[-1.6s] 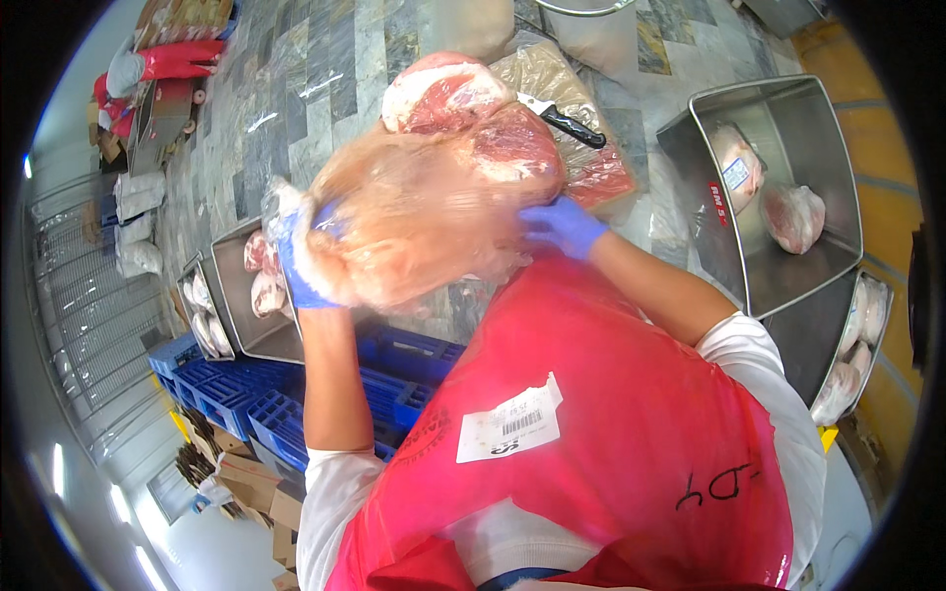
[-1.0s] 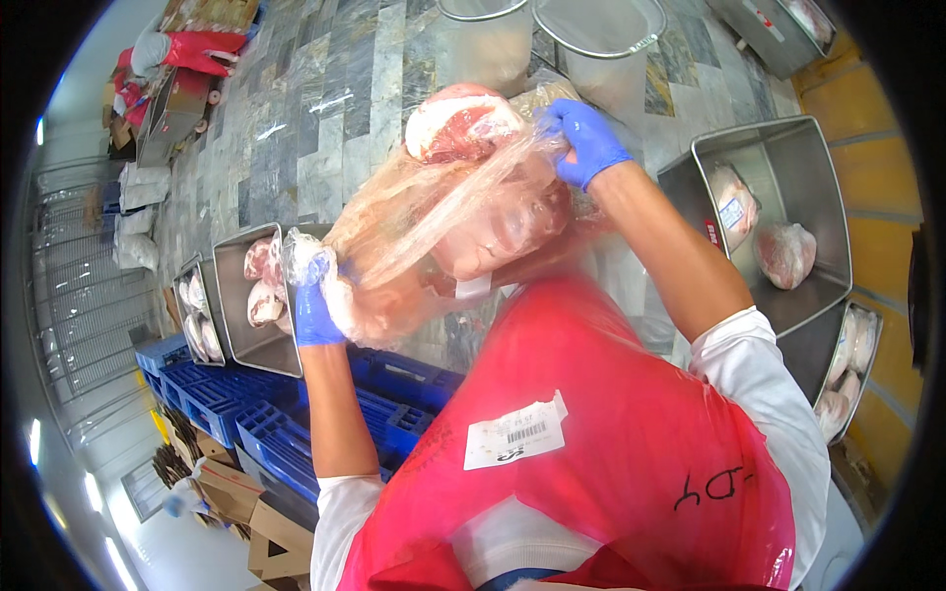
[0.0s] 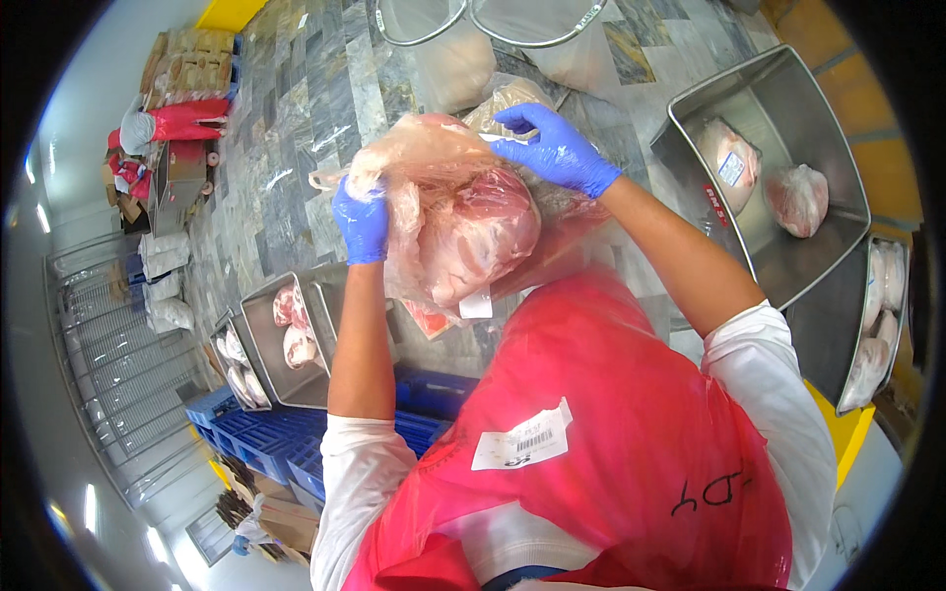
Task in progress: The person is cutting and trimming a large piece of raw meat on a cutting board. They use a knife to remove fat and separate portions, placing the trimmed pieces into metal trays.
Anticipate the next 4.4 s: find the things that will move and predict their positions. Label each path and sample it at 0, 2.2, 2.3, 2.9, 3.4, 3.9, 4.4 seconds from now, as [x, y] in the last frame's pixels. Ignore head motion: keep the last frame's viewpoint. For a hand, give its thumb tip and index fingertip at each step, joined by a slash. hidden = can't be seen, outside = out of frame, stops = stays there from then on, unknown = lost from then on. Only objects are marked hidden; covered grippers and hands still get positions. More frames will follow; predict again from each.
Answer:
black-handled butcher knife: [510, 139] [572, 163] [575, 168] [567, 127] [436, 98] [483, 106] [562, 132]
left hand: [383, 177]/[377, 165] [405, 215]/[395, 202] [405, 215]/[395, 202] [414, 208]/[404, 195] [420, 211]/[413, 197] [425, 216]/[415, 198] [417, 211]/[407, 200]
right hand: [495, 148]/[499, 119] [568, 171]/[565, 151] [570, 173]/[568, 152] [620, 165]/[590, 124] [408, 82]/[401, 86] [482, 111]/[451, 104] [603, 164]/[564, 139]

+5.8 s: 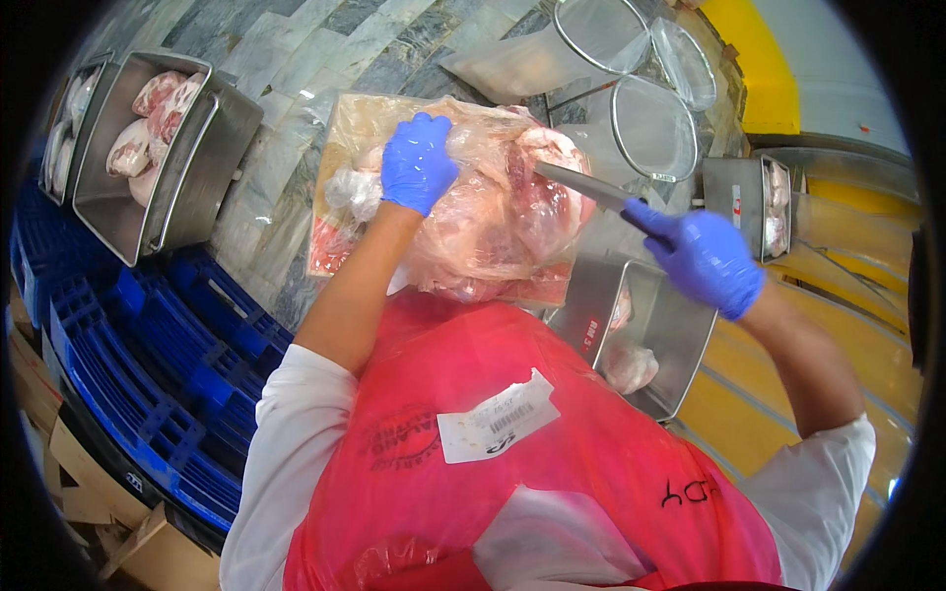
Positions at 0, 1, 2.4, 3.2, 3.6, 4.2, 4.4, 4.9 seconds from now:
black-handled butcher knife: [610, 198] [623, 226] [611, 213] [562, 208] [559, 211] [614, 199] [625, 157] [617, 144]
left hand: [444, 148]/[451, 128] [446, 140]/[441, 117] [439, 166]/[445, 144] [426, 165]/[428, 141] [427, 159]/[426, 136] [425, 179]/[427, 154] stops
right hand: [656, 249]/[636, 210] [646, 287]/[647, 251] [632, 258]/[628, 223] [563, 261]/[575, 231] [558, 263]/[570, 231] [654, 259]/[647, 225] [691, 203]/[669, 175] [684, 182]/[658, 153]

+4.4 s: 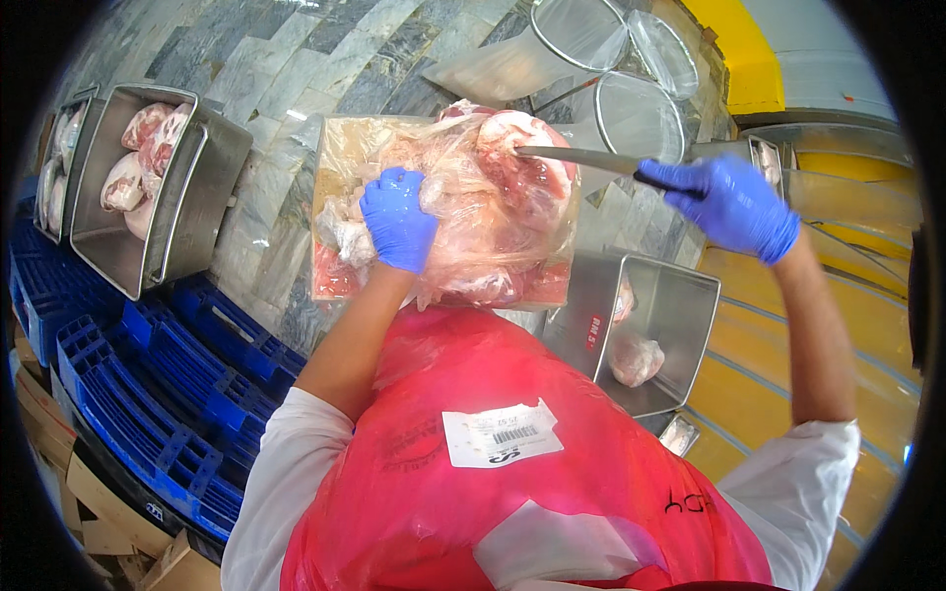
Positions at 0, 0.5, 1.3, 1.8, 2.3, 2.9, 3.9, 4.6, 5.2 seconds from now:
black-handled butcher knife: [609, 163] [600, 149] [594, 219] [586, 186] [547, 215] [582, 228] [525, 221] [525, 112] [564, 173]
left hand: [421, 205]/[422, 177] [420, 200]/[422, 174] [423, 196]/[424, 172] [428, 206]/[433, 184] [422, 198]/[417, 176] [419, 185]/[413, 168] [432, 223]/[438, 216] [438, 223]/[445, 214] [436, 237]/[439, 219]
right hand: [676, 201]/[653, 176] [668, 180]/[641, 153] [639, 288]/[632, 246] [631, 243]/[615, 206] [554, 272]/[561, 241] [612, 298]/[608, 255] [525, 282]/[538, 243] [584, 102]/[566, 93] [599, 196]/[596, 161]

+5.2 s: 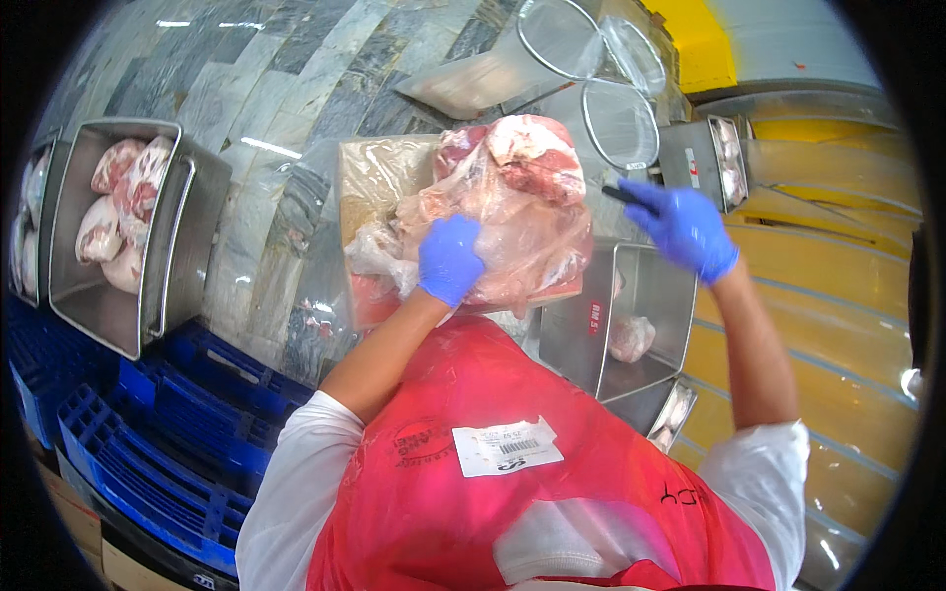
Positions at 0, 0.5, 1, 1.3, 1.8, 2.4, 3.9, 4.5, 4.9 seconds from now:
black-handled butcher knife: [603, 189] [610, 236] [625, 201] [586, 215] [564, 226] [560, 112] [568, 181] [593, 203] [603, 232]
left hand: [473, 252]/[475, 234] [473, 240]/[466, 233] [467, 242]/[458, 237] [466, 250]/[455, 249] [465, 249]/[457, 249] [473, 256]/[476, 237] [500, 271]/[495, 261] [515, 274]/[502, 267] [515, 277]/[501, 267]
right hand: [635, 208]/[628, 178] [657, 288]/[649, 255] [673, 241]/[658, 215] [625, 266]/[607, 236] [593, 287]/[584, 253] [583, 96]/[575, 86] [603, 198]/[588, 181] [632, 234]/[621, 208] [637, 273]/[628, 246]

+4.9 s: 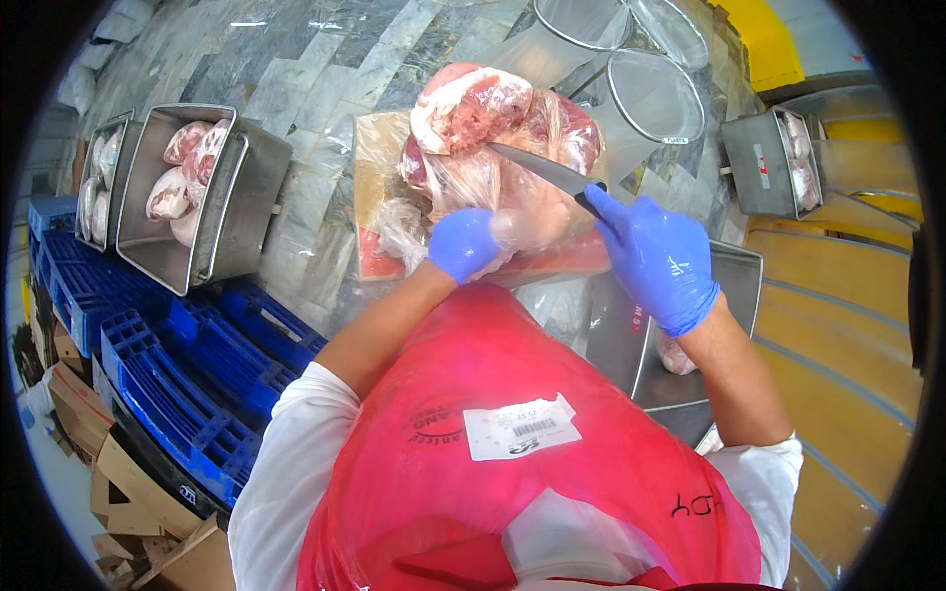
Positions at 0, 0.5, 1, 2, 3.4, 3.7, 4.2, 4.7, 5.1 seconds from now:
large raw meat piece in clear plastic wrap: [497, 163] [489, 161] [491, 166] [499, 159] [487, 171] [484, 163] [481, 167] [477, 184] [488, 177]
black-handled butcher knife: [562, 176] [524, 166] [482, 79] [535, 185] [620, 147] [527, 67] [519, 58] [543, 169] [552, 172]
left hand: [510, 244]/[497, 234] [517, 249]/[505, 240] [489, 231]/[482, 228] [463, 190]/[458, 182] [462, 221]/[460, 211] [456, 222]/[450, 214] [453, 208]/[443, 201] [434, 148]/[418, 138] [439, 141]/[430, 132]
right hand: [611, 225]/[597, 193] [571, 203]/[564, 178] [487, 32]/[507, 21] [578, 227]/[566, 198] [635, 190]/[635, 177] [560, 116]/[564, 108] [543, 98]/[548, 92] [556, 222]/[552, 216] [570, 231]/[570, 228]

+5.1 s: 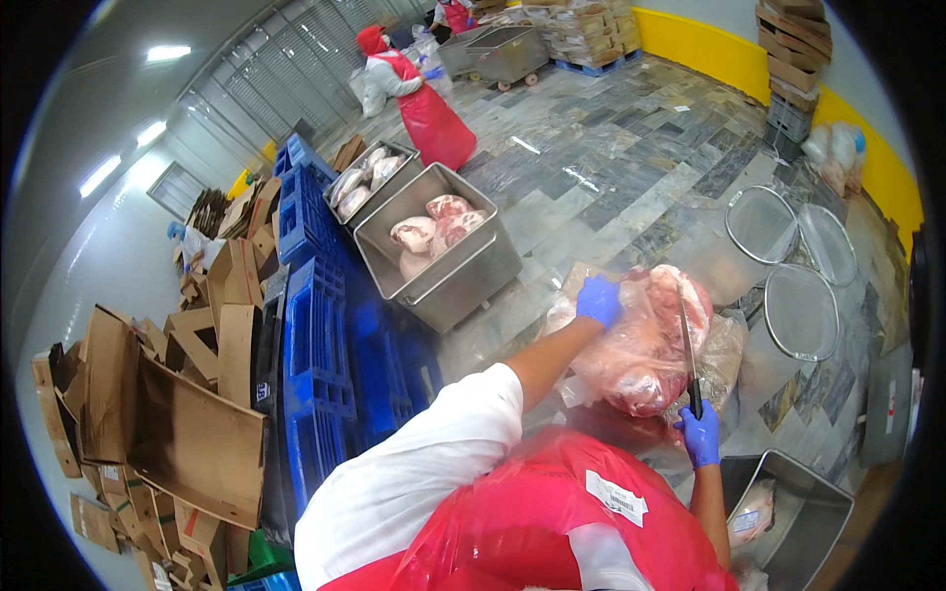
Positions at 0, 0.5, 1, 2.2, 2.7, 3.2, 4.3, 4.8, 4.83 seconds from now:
black-handled butcher knife: [689, 355] [690, 340] [700, 359] [688, 367] [682, 381] [691, 421] [694, 419] [691, 382] [690, 377]
left hand: [617, 298]/[614, 290] [645, 293]/[639, 288] [638, 293]/[626, 291] [660, 311]/[650, 290] [626, 310]/[627, 296] [616, 385]/[621, 358] [620, 379]/[623, 366] [626, 384]/[619, 367] [625, 386]/[620, 368]
right hand: [684, 409]/[686, 407] [682, 400]/[683, 392] [703, 411]/[705, 416] [689, 417]/[684, 418] [690, 432]/[687, 439] [694, 468]/[699, 469] [695, 476]/[714, 457] [705, 430]/[711, 405] [707, 424]/[712, 400]

